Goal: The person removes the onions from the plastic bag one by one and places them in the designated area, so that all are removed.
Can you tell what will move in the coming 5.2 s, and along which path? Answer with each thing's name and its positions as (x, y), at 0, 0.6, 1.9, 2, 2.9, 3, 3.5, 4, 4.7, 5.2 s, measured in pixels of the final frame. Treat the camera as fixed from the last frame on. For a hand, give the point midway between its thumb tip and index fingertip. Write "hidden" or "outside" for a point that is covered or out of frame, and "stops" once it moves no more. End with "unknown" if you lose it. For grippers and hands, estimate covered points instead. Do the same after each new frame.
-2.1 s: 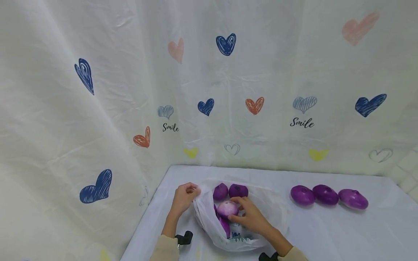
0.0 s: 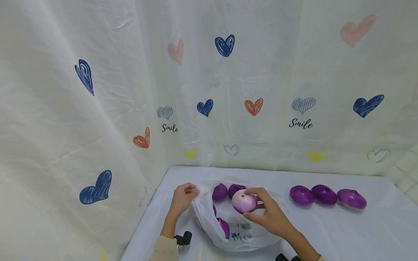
pale pink-purple onion: (244, 202) (264, 194) (306, 195) (307, 196) (311, 208) stops
right hand: (250, 204) (272, 197) (315, 196) (316, 197) (319, 209) (319, 209) (318, 211) (317, 211) (319, 207) (303, 193)

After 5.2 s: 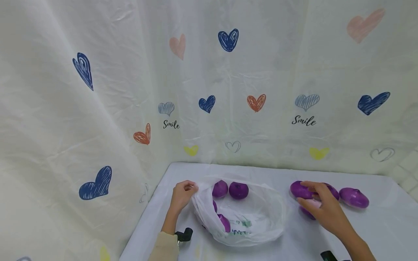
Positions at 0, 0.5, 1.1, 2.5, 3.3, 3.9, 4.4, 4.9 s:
purple onion: (224, 223) (224, 223) (224, 223) (233, 213) (260, 202) (297, 197) (324, 198) (337, 202)
right hand: (306, 192) (257, 204) (225, 221) (236, 213) (265, 203) (304, 198) (330, 198) (344, 201)

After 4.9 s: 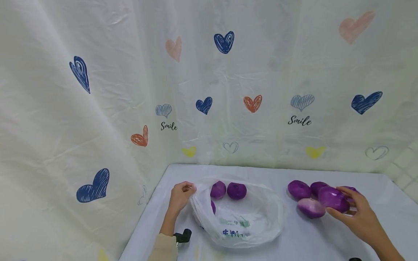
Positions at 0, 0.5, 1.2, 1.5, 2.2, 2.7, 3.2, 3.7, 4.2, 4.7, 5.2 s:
purple onion: (333, 200) (339, 205) (338, 211) stops
right hand: (340, 199) (345, 203) (344, 208) (344, 208) (343, 207) (343, 207) (341, 194) (280, 195) (232, 208) (220, 209) (214, 210)

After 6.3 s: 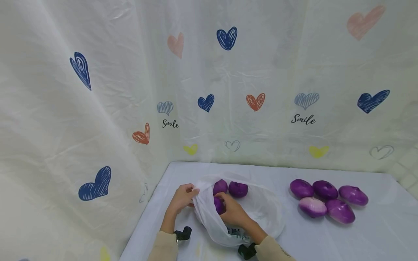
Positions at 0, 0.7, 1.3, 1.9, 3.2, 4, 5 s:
purple onion: (219, 205) (226, 203) (233, 201) (237, 202) (279, 192) (320, 197) (364, 206)
right hand: (220, 208) (232, 205) (240, 202) (244, 202) (287, 195) (330, 199) (378, 207)

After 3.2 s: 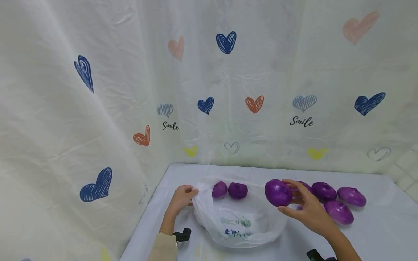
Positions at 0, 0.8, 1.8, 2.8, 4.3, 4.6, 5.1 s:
purple onion: (278, 193) (319, 198) (362, 206) (371, 217) hidden (368, 217) (369, 217)
right hand: (286, 195) (328, 200) (376, 207) (384, 218) unknown

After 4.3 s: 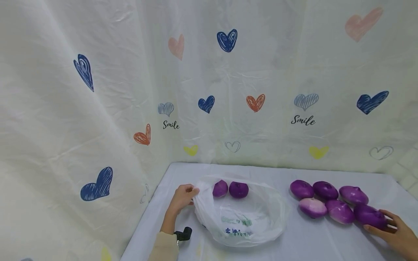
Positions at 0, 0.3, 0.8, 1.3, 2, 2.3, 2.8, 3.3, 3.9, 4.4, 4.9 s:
purple onion: (238, 189) (238, 189) (238, 189) (238, 189) (238, 189) (238, 189) (237, 189) (236, 193) (239, 201) (244, 204) (248, 206)

